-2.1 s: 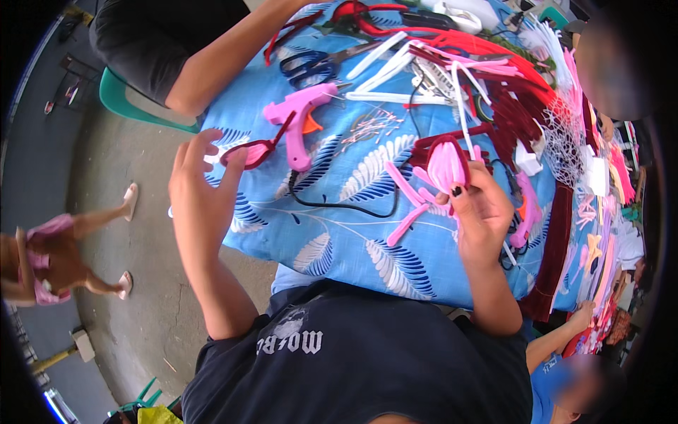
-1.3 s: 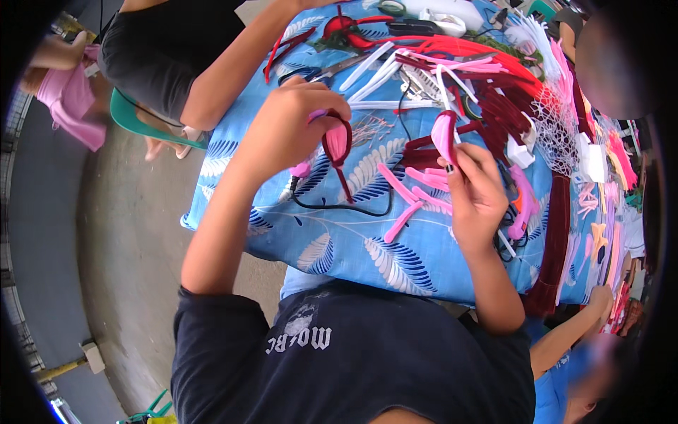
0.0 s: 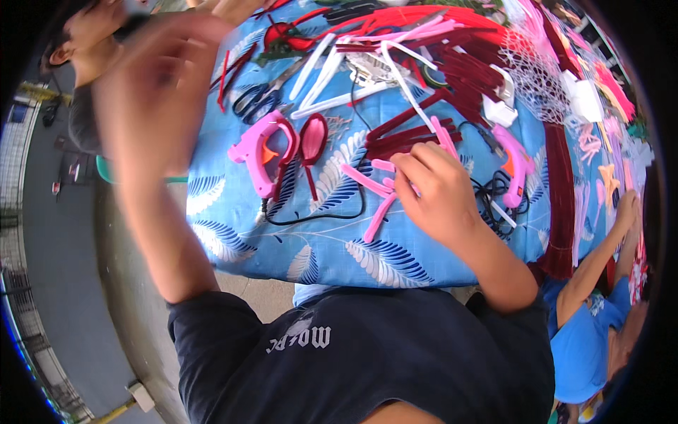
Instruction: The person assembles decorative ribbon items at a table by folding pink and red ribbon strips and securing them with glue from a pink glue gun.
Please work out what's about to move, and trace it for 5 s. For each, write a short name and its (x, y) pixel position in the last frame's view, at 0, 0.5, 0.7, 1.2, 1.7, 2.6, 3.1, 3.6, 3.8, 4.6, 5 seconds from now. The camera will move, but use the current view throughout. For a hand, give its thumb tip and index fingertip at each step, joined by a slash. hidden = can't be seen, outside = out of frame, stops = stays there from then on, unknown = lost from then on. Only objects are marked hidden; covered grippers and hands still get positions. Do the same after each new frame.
folded dark red pipe cleaner: hidden hidden hidden hidden hidden hidden hidden (400, 75) (465, 108) (481, 113) (473, 117)
short pink pipe cleaner: (366, 181) (366, 181) (366, 181) (366, 181) (366, 181) (366, 181) (366, 181) (366, 181) (366, 181) (370, 196) (376, 140)
bent white pipe cleaner: (406, 87) (406, 87) (406, 87) (406, 87) (406, 87) (406, 87) (409, 84) (466, 122) (458, 121) (418, 118) (418, 118)
left hand: (231, 47)/(228, 36) outside outside outside outside (156, 56)/(193, 25) (360, 120)/(351, 113) (378, 51)/(372, 43) (413, 94)/(402, 86) (348, 189)/(361, 177) (371, 146)/(376, 133)
right hand: (401, 177)/(400, 163) (388, 208)/(389, 196) (374, 206)/(377, 195) (376, 206)/(380, 197) (377, 199)/(381, 193) (431, 156)/(435, 153) (454, 134)/(457, 128) (416, 153)/(399, 118) (464, 119)/(438, 88) (472, 118)/(467, 94) (461, 124)/(457, 101)

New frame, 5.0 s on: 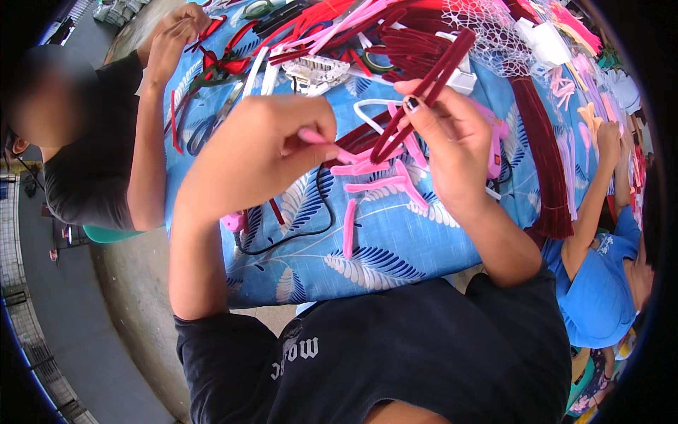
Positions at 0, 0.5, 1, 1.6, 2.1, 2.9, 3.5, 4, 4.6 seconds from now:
folded dark red pipe cleaner: (423, 98) (423, 101) (427, 99) (443, 88) (449, 86) (446, 88) (442, 92) (437, 95) (454, 88)
short pink pipe cleaner: (326, 146) (359, 110) (375, 119) (376, 145) (368, 156) (363, 166) (362, 165) (373, 193) (357, 140)
short pink pipe cleaner: (349, 229) (349, 229) (349, 229) (349, 229) (342, 245) (391, 99) (404, 115) (391, 139) (379, 141)
left hand: (323, 154)/(324, 140) (365, 120)/(364, 107) (379, 143)/(377, 115) (366, 162)/(352, 155) (359, 225)/(337, 218) (364, 134)/(369, 99) (367, 132)/(374, 116) (359, 173)/(367, 165) (328, 150)/(325, 152)
right hand: (412, 108)/(402, 85) (413, 110)/(402, 89) (415, 107)/(403, 87) (440, 89)/(429, 71) (443, 88)/(435, 71) (433, 95)/(421, 78) (427, 102)/(417, 84) (428, 103)/(414, 85) (457, 88)/(442, 69)

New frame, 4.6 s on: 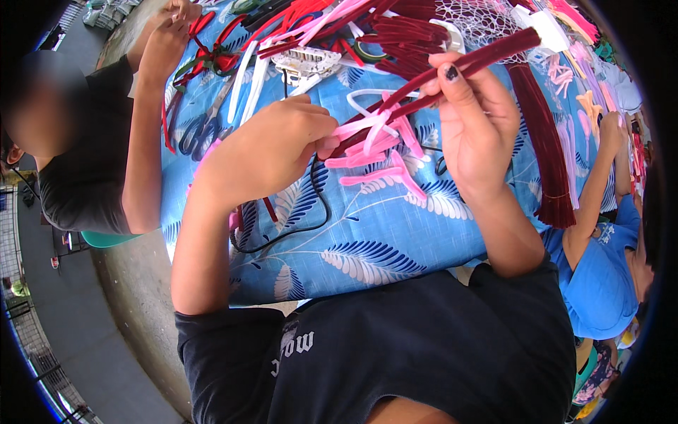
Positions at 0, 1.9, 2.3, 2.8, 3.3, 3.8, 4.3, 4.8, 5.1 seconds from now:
folded dark red pipe cleaner: (450, 74) (442, 95) (446, 80) (461, 65) (438, 83) (447, 79) (458, 95) (467, 100) (469, 98)
short pink pipe cleaner: (350, 131) (365, 161) (370, 127) (352, 124) (336, 81) (341, 87) hidden hidden hidden
short pink pipe cleaner: (373, 131) hidden hidden (397, 120) (361, 83) (362, 94) hidden hidden hidden
short pink pipe cleaner: (370, 176) (349, 100) (384, 108) (404, 102) (322, 60) (350, 69) hidden hidden hidden
left hand: (321, 142)/(318, 145) (375, 132)/(351, 144) (383, 132)/(378, 96) (381, 121)/(363, 94) (353, 104)/(344, 99) (346, 111)/(332, 107) (339, 106)/(319, 82) (399, 146)/(379, 157) (403, 144)/(382, 156)
right hand: (453, 74)/(436, 55) (417, 112)/(408, 86) (431, 88)/(418, 69) (451, 72)/(439, 52) (434, 80)/(422, 65) (445, 73)/(433, 62) (444, 97)/(442, 85) (454, 94)/(455, 92) (456, 102)/(452, 90)

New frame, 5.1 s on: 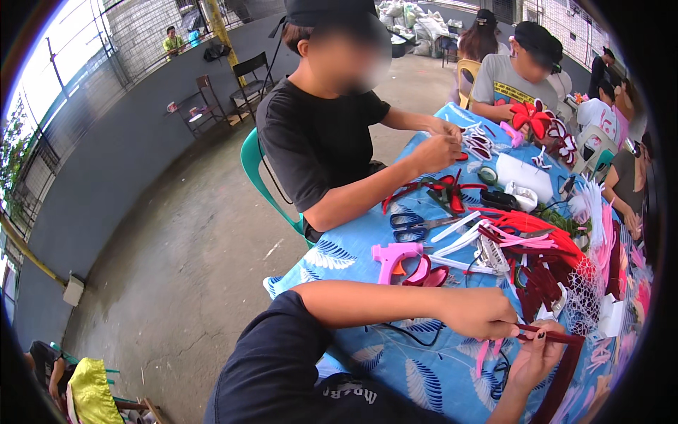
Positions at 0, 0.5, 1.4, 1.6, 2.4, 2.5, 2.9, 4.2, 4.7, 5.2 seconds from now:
folded dark red pipe cleaner: (547, 335) (543, 358) (535, 369) (534, 361) (518, 319) (521, 321) (537, 349) (530, 344) (518, 318) (521, 305)
short pink pipe cleaner: hidden hidden hidden (498, 336) (498, 316) (496, 314) (482, 326) hidden (488, 313) (484, 328)
left hand: (512, 336)/(495, 335) (515, 347)/(489, 358) (504, 351)/(495, 350) (499, 352)/(495, 346) (498, 326)/(500, 320) (506, 326)/(498, 326) (514, 325)/(499, 335) (507, 333)/(498, 333) (497, 326)/(501, 318) (497, 323)/(497, 319)
right hand: (540, 334)/(541, 328) (505, 351)/(516, 338) (498, 348)/(513, 342) (505, 347)/(513, 343) (511, 323)/(510, 320) (515, 326)/(519, 318) (515, 331)/(519, 327) (509, 331)/(517, 326) (509, 325)/(509, 327) (504, 331)/(509, 322)

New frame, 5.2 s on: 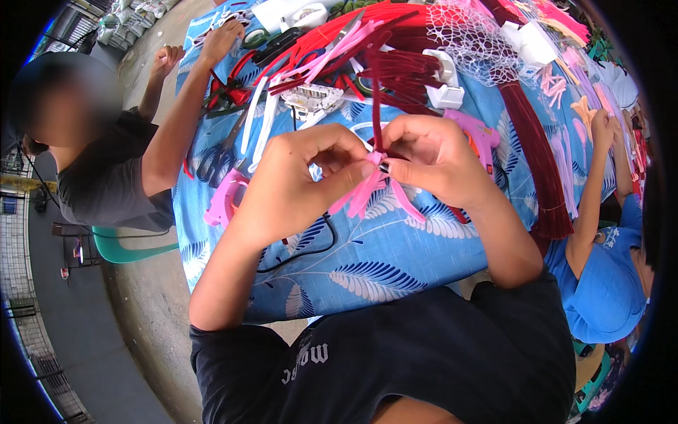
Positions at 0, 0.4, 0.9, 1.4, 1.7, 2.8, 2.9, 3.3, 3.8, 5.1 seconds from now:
folded dark red pipe cleaner: (377, 122) (379, 119) (385, 121) (390, 126) (388, 127) (375, 123) (368, 124) (388, 125) (401, 105) (385, 114)
short pink pipe cleaner: (355, 191) (362, 192) (349, 170) (351, 174) (351, 178) (355, 171) (369, 170) (359, 171) (352, 173) (345, 198)
short pink pipe cleaner: (363, 193) (370, 194) (370, 197) (369, 201) (367, 206) (374, 203) (379, 203) (364, 202) (370, 196) (363, 203)
left hand: (365, 170)/(361, 165) (372, 173)/(365, 165) (371, 180)/(369, 167) (367, 186)/(368, 174) (370, 191)/(370, 180) (375, 180)/(372, 174) (380, 181)/(378, 173) (380, 183)/(378, 174) (374, 184)/(371, 173) (365, 182)/(368, 175)
right hand: (387, 167)/(382, 152) (389, 176)/(383, 155) (384, 176)/(385, 153) (382, 186)/(382, 151) (380, 190)/(382, 157) (386, 174)/(388, 160) stops

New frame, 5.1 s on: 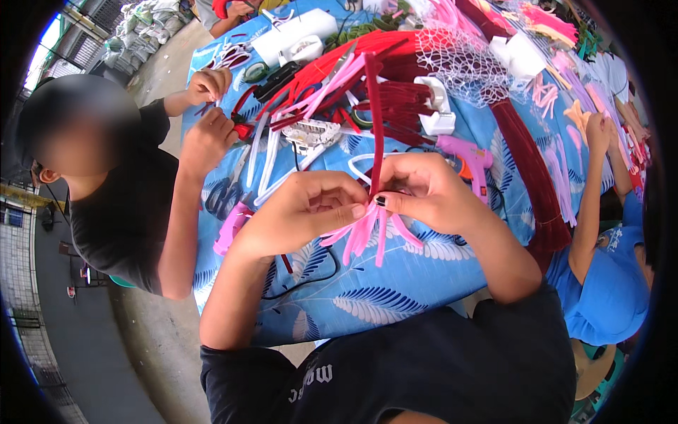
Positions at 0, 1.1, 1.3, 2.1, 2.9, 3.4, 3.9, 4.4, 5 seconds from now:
folded dark red pipe cleaner: (378, 148) (375, 157) (382, 156) (376, 158) (385, 157) (371, 153) (368, 150) (370, 145) (366, 141)
short pink pipe cleaner: (344, 229) (342, 245) (345, 235) (342, 238) (354, 227) (346, 232) (349, 234) (360, 215) hidden
short pink pipe cleaner: (381, 235) (372, 241) (370, 242) (369, 238) (384, 231) (390, 230) (395, 226) (394, 222) hidden
left hand: (362, 214)/(365, 207) (362, 231)/(357, 217) (360, 236)/(359, 214) (360, 224)/(358, 212) (357, 218)/(355, 207) (361, 213)/(358, 204) (367, 219)/(358, 203) (355, 205)/(355, 196) (349, 207)/(344, 205)
right hand: (382, 202)/(378, 195) (375, 210)/(373, 204) (377, 206)/(372, 201) (374, 215)/(366, 204) (375, 211)/(365, 199) (376, 208)/(368, 196) (379, 202)/(369, 197) (374, 197)/(369, 193) (368, 203)/(366, 197)

